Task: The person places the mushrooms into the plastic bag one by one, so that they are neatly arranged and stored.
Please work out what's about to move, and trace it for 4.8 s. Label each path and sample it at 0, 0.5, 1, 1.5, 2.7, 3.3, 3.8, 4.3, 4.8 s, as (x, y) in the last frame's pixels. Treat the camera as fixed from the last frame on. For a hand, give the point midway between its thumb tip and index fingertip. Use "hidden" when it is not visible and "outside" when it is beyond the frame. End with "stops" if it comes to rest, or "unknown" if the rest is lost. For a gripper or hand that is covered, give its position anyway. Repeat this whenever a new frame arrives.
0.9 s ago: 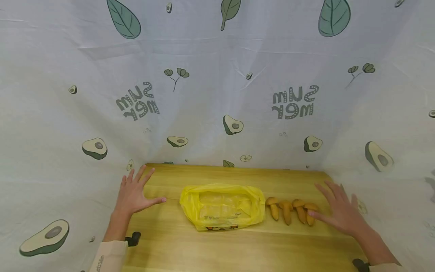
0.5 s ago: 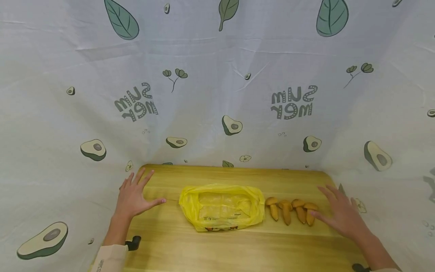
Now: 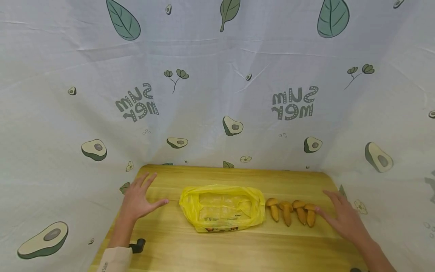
orange-yellow mushroom: (311, 214) (311, 214) (311, 214) (311, 214) (311, 213) (310, 212) (311, 212) (305, 206) (286, 199)
left hand: (168, 189) (175, 192) (182, 197) (190, 200) (201, 206) stops
right hand: (330, 201) (325, 205) (318, 208) (314, 211) (318, 216) (318, 216) (320, 216) (314, 211) (295, 205)

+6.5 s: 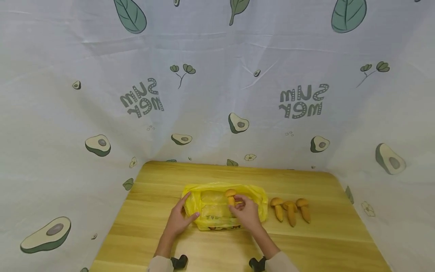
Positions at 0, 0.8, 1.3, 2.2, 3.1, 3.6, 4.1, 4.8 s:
orange-yellow mushroom: (231, 199) (212, 202) (206, 205) stops
right hand: (239, 203) (219, 206) (213, 208) (217, 208) (236, 207) (249, 207) (267, 204) (291, 206)

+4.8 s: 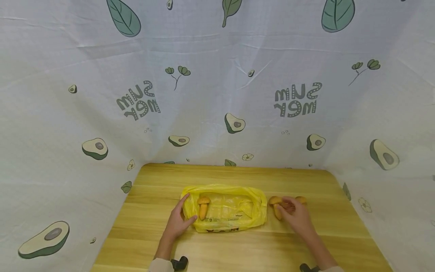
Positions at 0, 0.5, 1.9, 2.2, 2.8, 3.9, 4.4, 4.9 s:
orange-yellow mushroom: (302, 202) (302, 202) (303, 207) (302, 207) (303, 206) (290, 201) (280, 199) (266, 197)
right hand: (289, 204) (300, 208) (313, 213) (313, 213) (313, 213) (299, 208) (289, 206) (275, 202)

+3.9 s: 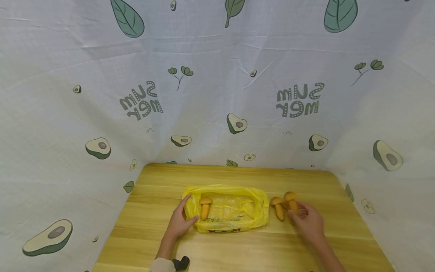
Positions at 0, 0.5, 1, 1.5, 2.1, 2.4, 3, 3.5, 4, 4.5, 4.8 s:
orange-yellow mushroom: (292, 202) (282, 200) (269, 197) (256, 197) (242, 199) (236, 200) (224, 204) (220, 206) stops
right hand: (302, 209) (291, 206) (277, 202) (263, 203) (251, 205) (244, 206) (231, 210) (227, 212) stops

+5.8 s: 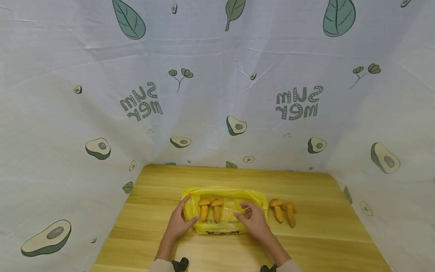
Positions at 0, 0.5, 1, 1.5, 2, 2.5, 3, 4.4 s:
right hand: (245, 212) (257, 210) (269, 209) (280, 210) (290, 214) (299, 216) (301, 215) (303, 217)

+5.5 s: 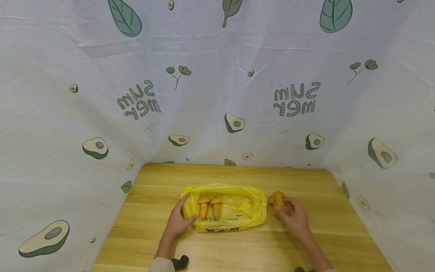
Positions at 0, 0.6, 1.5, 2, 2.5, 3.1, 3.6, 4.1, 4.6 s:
orange-yellow mushroom with a small cap: (279, 201) (265, 198) (246, 198) (236, 201) (229, 203) (227, 205) stops
right hand: (289, 206) (273, 204) (253, 204) (242, 205) (235, 207) (234, 209) (235, 209) (241, 208) (245, 209)

